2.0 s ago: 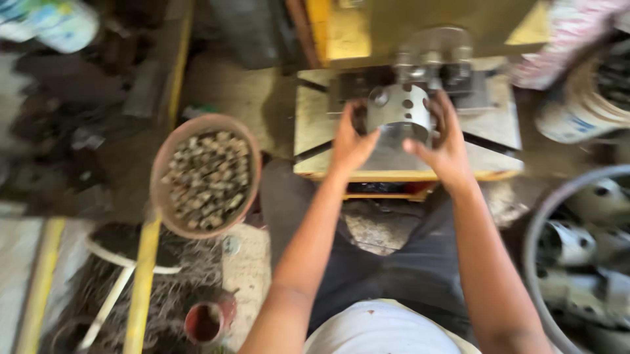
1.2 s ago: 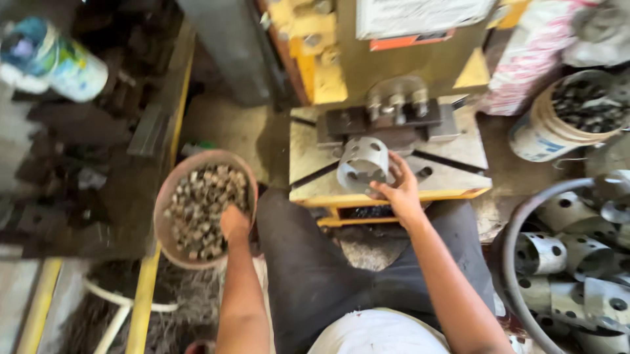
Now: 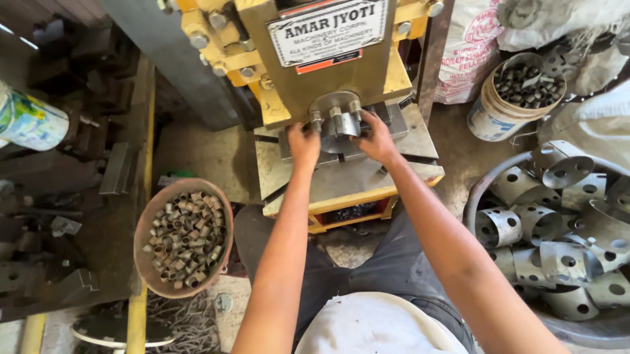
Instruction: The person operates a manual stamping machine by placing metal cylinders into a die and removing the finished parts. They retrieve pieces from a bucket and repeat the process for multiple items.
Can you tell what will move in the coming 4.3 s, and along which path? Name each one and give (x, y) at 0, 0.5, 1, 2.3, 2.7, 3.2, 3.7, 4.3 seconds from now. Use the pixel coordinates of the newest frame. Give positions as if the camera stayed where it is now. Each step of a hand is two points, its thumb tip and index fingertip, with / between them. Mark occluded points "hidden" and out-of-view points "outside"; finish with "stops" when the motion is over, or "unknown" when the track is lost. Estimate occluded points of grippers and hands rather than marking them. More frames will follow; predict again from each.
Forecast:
left hand: (319, 121)/(313, 115) (324, 121)/(317, 127) (321, 117)/(314, 115) (332, 115)/(320, 117) (327, 117)/(314, 105) (294, 149)/(292, 141) (325, 142)/(305, 121) (337, 137)/(320, 114)
right hand: (352, 137)/(357, 112) (345, 139)/(354, 109) (343, 134)/(354, 105) (347, 122)/(349, 109) (350, 122)/(351, 108) (356, 126)/(353, 112) (355, 128)/(356, 117) (345, 134)/(357, 104)

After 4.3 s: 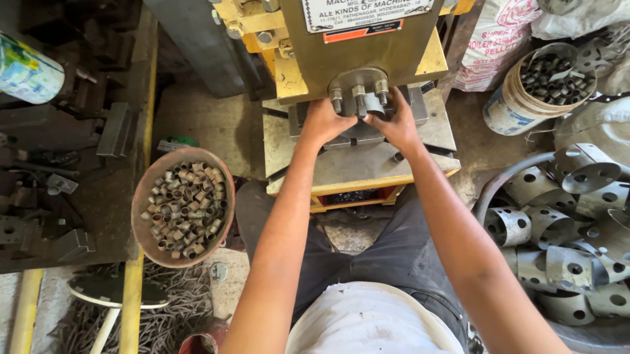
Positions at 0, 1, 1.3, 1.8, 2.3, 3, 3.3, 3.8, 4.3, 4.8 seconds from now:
left hand: (357, 118)/(341, 93) (215, 213)/(213, 210) (214, 207)/(212, 206) (240, 190)/(234, 187) (338, 115)/(329, 100) (343, 98)/(334, 98) (341, 98)/(333, 96) (343, 98)/(328, 101) (338, 96)/(328, 92) (340, 97)/(328, 95)
right hand: (365, 116)/(381, 84) (371, 113)/(378, 97) (372, 115)/(377, 97) (374, 119)/(380, 104) (372, 112)/(382, 96) (363, 105)/(371, 97) (363, 105)/(372, 95) (362, 107)/(375, 90) stops

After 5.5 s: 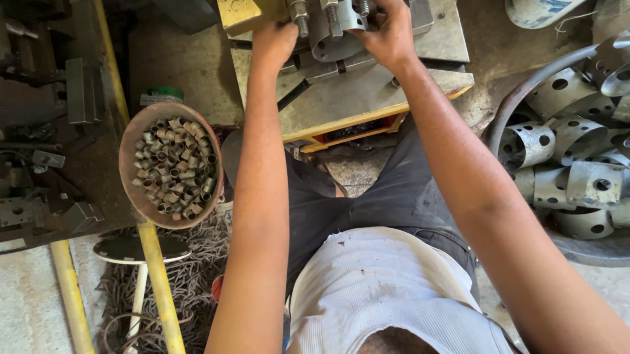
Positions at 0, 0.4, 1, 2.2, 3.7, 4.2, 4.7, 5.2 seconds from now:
perforated steel cylinder: (337, 31) (336, 27) (340, 28) (520, 183) hidden hidden hidden hidden
perforated steel cylinder: hidden hidden hidden hidden hidden hidden (389, 119) (350, 88)
left hand: (300, 20)/(292, 17) (261, 74)/(259, 53) (271, 108)/(269, 90) (450, 159)/(457, 125) (404, 156)/(405, 144) (293, 129)/(287, 118) (230, 168)/(224, 166) (231, 168)/(219, 160)
right hand: (349, 26)/outside (348, 21)/outside (353, 23)/outside (539, 195)/(555, 179) unknown

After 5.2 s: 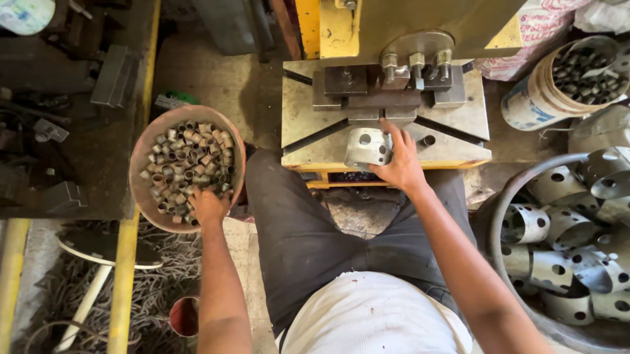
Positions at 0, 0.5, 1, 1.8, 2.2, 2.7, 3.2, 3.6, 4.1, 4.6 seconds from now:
perforated steel cylinder: (369, 148) (390, 105) (386, 85) (384, 84) (383, 87) (382, 86) (384, 83) stops
small metal bushing: hidden (210, 177) (349, 97) hidden hidden hidden hidden hidden hidden hidden
left hand: (227, 198)/(216, 187) (225, 177)/(209, 170) (356, 108)/(348, 88) (375, 58)/(365, 63) (371, 59)/(360, 59) unknown
right hand: (372, 165)/(385, 120) (394, 121)/(411, 91) (395, 89)/(413, 62) (392, 88)/(401, 73) (390, 87)/(402, 78) (395, 82)/(405, 74) (395, 80)/(405, 67) (397, 77)/(408, 65) (400, 79)/(409, 59) (401, 79)/(411, 56)

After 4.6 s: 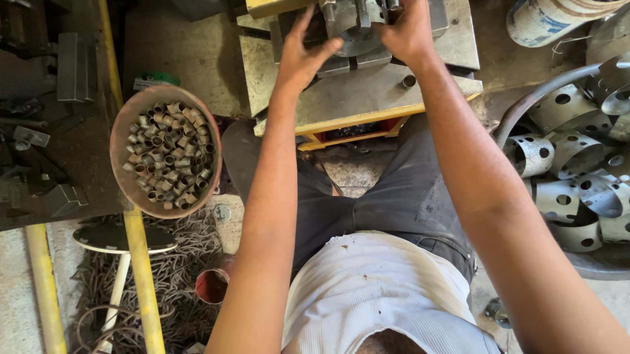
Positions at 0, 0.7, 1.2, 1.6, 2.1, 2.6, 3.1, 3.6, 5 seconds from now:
perforated steel cylinder: (356, 29) (358, 28) (354, 47) (349, 60) (351, 33) (348, 25) (347, 23) (350, 26) (350, 29)
small metal bushing: hidden hidden hidden hidden (184, 130) (309, 23) (301, 22) hidden hidden
left hand: (338, 46)/(311, 10) (341, 44)/(323, 0) (291, 77)/(275, 54) (213, 149)/(208, 135) (200, 125)/(183, 121) (328, 17)/(316, 1) (323, 8)/outside (334, 3)/(322, 3) (332, 1)/(318, 8)
right hand: (374, 24)/outside (375, 26)/outside (365, 71)/(380, 22) (363, 79)/(371, 36) (363, 44)/(375, 8) (354, 32)/outside (353, 29)/outside (353, 29)/(366, 0) (364, 20)/(375, 1)

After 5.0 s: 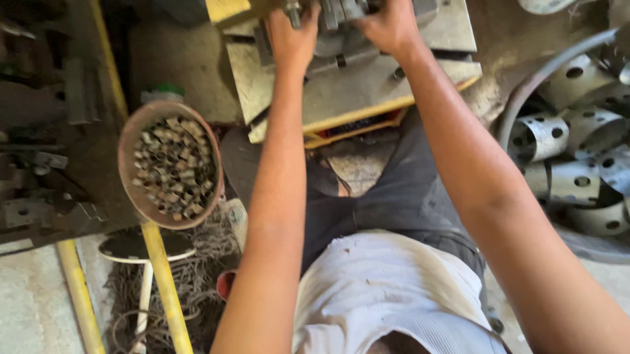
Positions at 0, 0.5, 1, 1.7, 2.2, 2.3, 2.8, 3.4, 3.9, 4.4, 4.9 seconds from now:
perforated steel cylinder: (340, 27) (341, 23) (341, 22) (341, 23) (341, 23) (341, 22) (317, 104) (316, 107) (338, 78) (341, 13) (344, 12)
small metal bushing: hidden hidden hidden hidden hidden hidden hidden hidden (219, 131) (284, 29) hidden
left hand: (317, 2)/(304, 10) (328, 2)/(316, 10) (324, 7)/outside (318, 45)/(289, 4) (327, 36)/outside (328, 39)/outside (267, 135)/(249, 109) (218, 184)/(215, 182) (233, 127)/(219, 120) (301, 27)/(286, 15) outside/(320, 9)
right hand: (353, 16)/outside (353, 18)/outside (354, 15)/outside (357, 16)/outside (357, 16)/outside (358, 18)/outside (332, 124)/(336, 81) (332, 128)/(343, 83) (358, 104)/(367, 47) (365, 26)/outside (361, 19)/outside

